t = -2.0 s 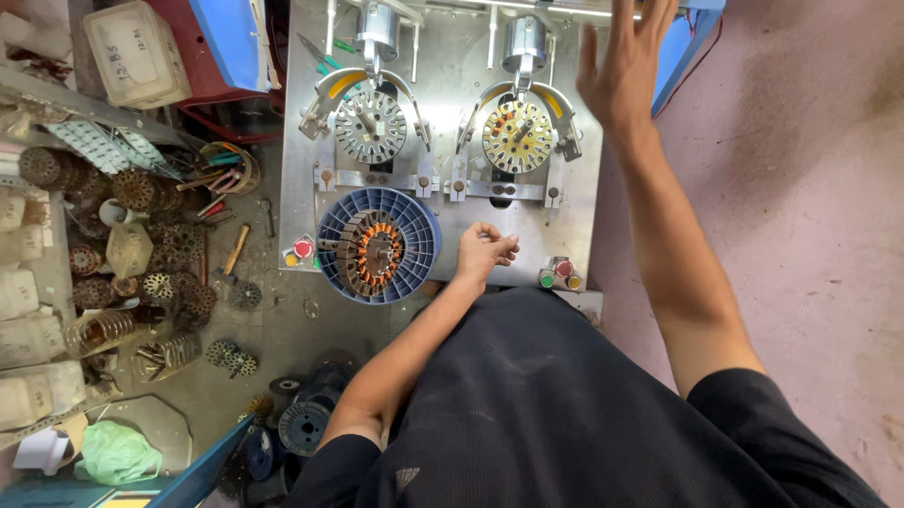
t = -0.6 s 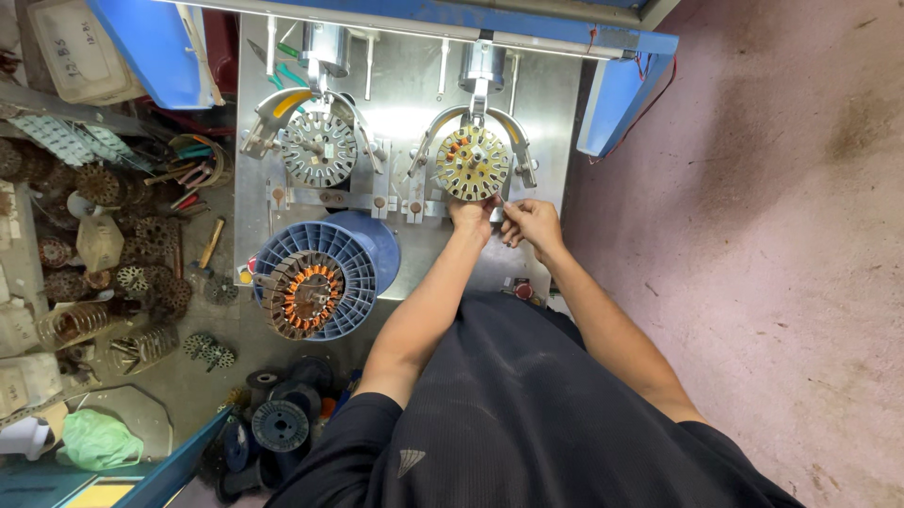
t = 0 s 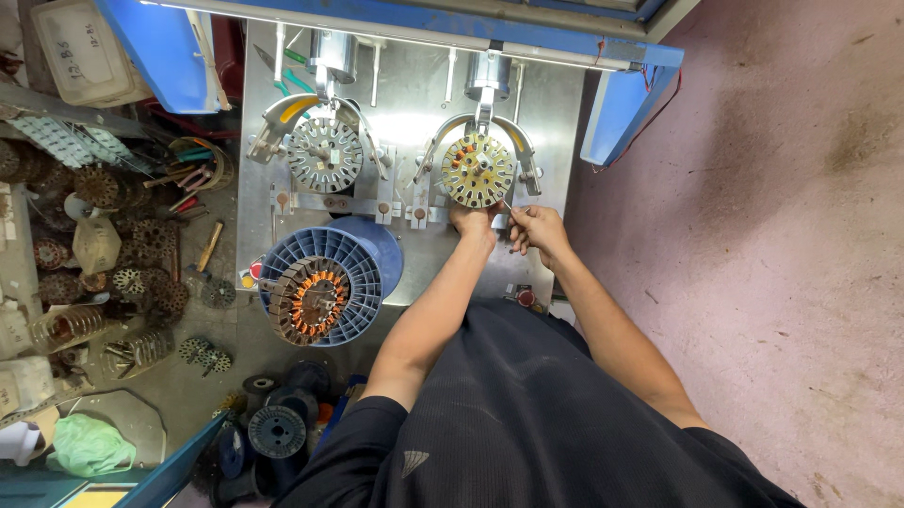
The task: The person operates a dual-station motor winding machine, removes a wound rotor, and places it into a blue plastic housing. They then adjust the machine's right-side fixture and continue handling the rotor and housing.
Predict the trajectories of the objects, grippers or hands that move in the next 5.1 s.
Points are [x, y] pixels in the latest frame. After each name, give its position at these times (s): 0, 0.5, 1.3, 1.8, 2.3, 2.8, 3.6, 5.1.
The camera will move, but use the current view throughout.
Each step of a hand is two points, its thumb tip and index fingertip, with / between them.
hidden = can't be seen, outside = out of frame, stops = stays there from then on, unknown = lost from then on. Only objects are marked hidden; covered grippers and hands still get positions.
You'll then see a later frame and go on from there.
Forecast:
metal Allen key: [507, 209] [526, 214] [515, 206] stops
right hand: [515, 209]/[514, 224] [535, 218]/[535, 233] [522, 201]/[523, 214] [524, 199]/[526, 212] [519, 197]/[523, 209] [520, 200]/[523, 211] [519, 201]/[522, 221] [519, 197]/[522, 209]

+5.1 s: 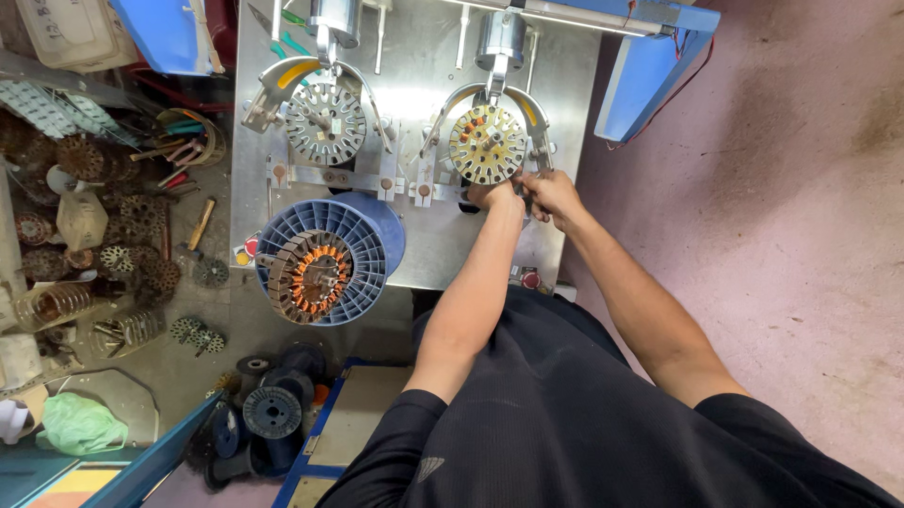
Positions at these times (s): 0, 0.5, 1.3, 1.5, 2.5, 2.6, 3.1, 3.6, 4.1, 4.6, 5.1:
metal Allen key: [520, 178] [520, 177] [521, 189] [520, 183] [523, 184] [526, 188] [495, 245] [495, 233] stops
left hand: [494, 158]/[499, 161] [496, 160]/[500, 164] [498, 159]/[503, 166] [501, 160]/[506, 165] [497, 163]/[504, 163] [499, 169]/[500, 168] [522, 173]/[466, 121] [519, 172]/[478, 114] stops
right hand: [525, 175]/[527, 187] [527, 171]/[530, 174] [526, 183]/[537, 191] [532, 173]/[522, 193] [535, 181]/[530, 194] [537, 190]/[533, 203] [502, 245]/[513, 257] [475, 165]/[485, 147] [476, 159]/[483, 136] [474, 165]/[484, 141] [525, 282]/[524, 262]

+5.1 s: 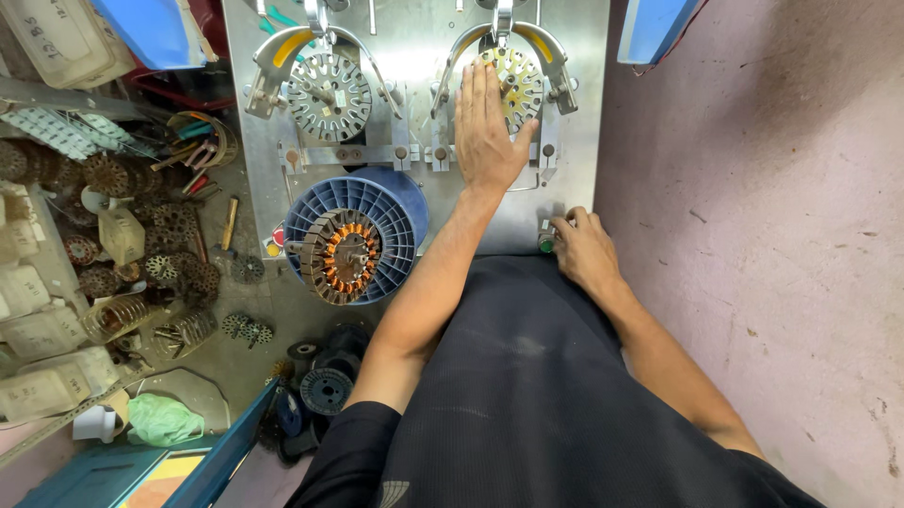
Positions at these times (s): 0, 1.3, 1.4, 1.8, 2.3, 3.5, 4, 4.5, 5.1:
metal Allen key: [524, 188] [511, 201] [514, 204] [549, 192] [547, 185] [556, 147] [548, 158] [531, 127] hidden
left hand: [536, 122]/[488, 65] [532, 141]/[485, 82] [520, 149]/[479, 102] [497, 137]/[474, 122] [509, 120]/[472, 107] [494, 127]/[478, 107] [511, 147]/[506, 144] [491, 155]/[481, 146] [520, 131]/[464, 82]
right hand: [555, 241]/[551, 220] [522, 200]/[519, 195] [522, 205]/[521, 198] [553, 184]/[551, 185] [560, 198]/[558, 188] [572, 144]/[561, 146] [554, 136]/[542, 135] [522, 126]/[516, 124] [508, 117]/[509, 96]

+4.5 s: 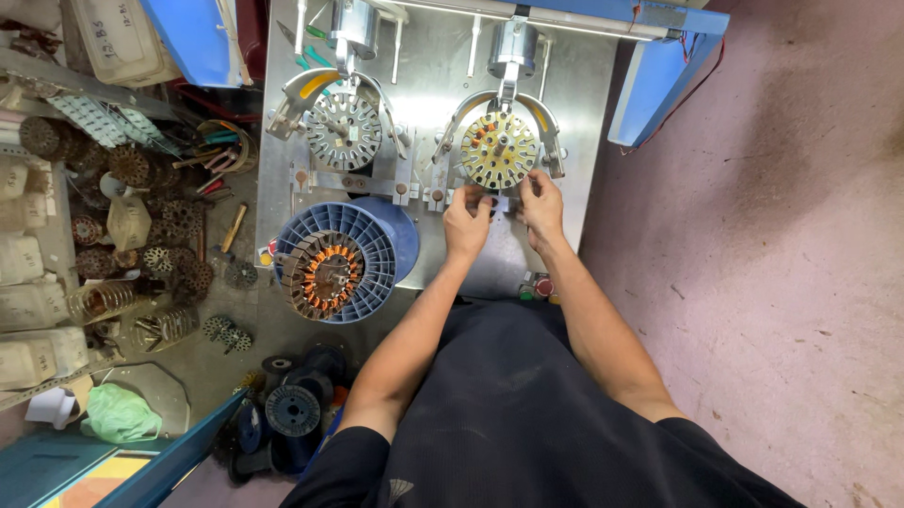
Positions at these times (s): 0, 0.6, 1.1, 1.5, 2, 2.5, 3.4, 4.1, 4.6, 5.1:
left hand: [488, 198]/[481, 189] [517, 182]/[470, 131] [526, 179]/[485, 120] stops
right hand: [523, 177]/[517, 174] [510, 166]/[514, 148] [507, 164]/[510, 150] [511, 163]/[508, 149] [508, 165]/[505, 150] [513, 170]/[506, 155] [514, 172]/[507, 153] [515, 162]/[506, 147] [515, 169]/[512, 148] [516, 172]/[512, 149]

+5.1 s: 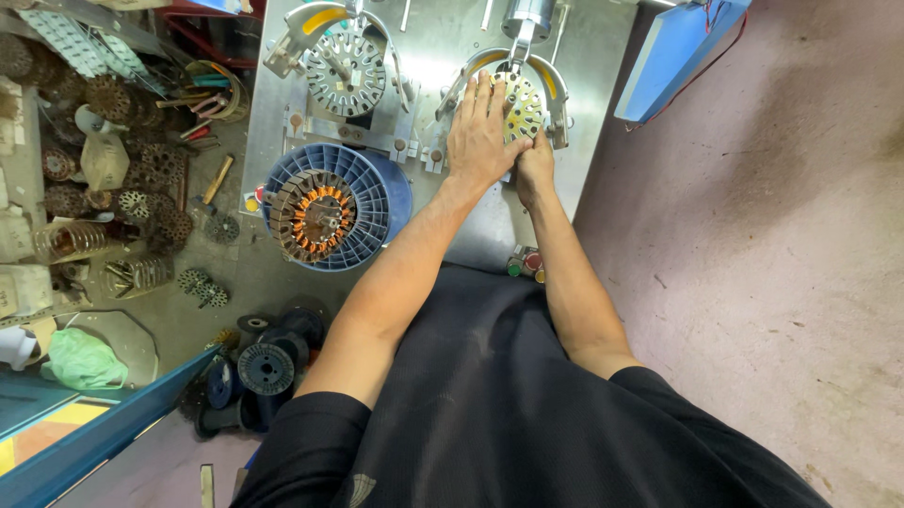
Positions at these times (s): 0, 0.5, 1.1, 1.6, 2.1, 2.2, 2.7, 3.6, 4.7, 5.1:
metal Allen key: hidden hidden [516, 181] [523, 174] [522, 171] [523, 173] [476, 232] [484, 233] stops
right hand: [520, 139]/[518, 115] [520, 145]/[517, 119] [517, 149]/[517, 125] [520, 155]/[521, 145] [526, 154]/[521, 143] [531, 164]/[529, 146] [493, 236]/[486, 223] [525, 273]/[539, 250] [520, 267]/[538, 246] [521, 263]/[539, 246]

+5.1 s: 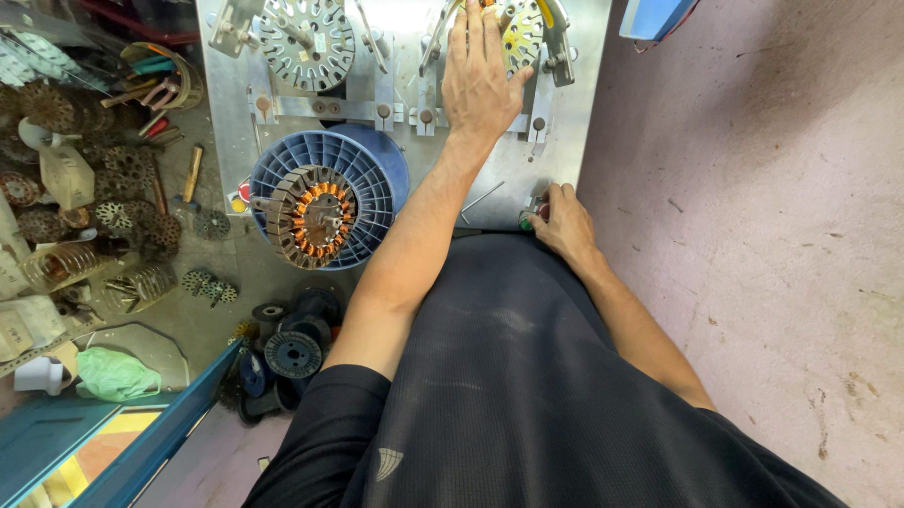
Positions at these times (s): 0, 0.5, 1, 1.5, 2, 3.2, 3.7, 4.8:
left hand: [530, 71]/[485, 10] [530, 69]/outside [501, 196]/[483, 150] [482, 54]/outside [487, 54]/outside [529, 57]/[445, 31] [530, 55]/[447, 30] [533, 51]/[448, 3]
right hand: [530, 218]/[546, 197] [534, 215]/[545, 196] [480, 205]/[468, 186] [492, 204]/[488, 197] [492, 195]/[492, 188] [534, 196]/[540, 183] [532, 195]/[537, 185] [534, 206]/[547, 186]

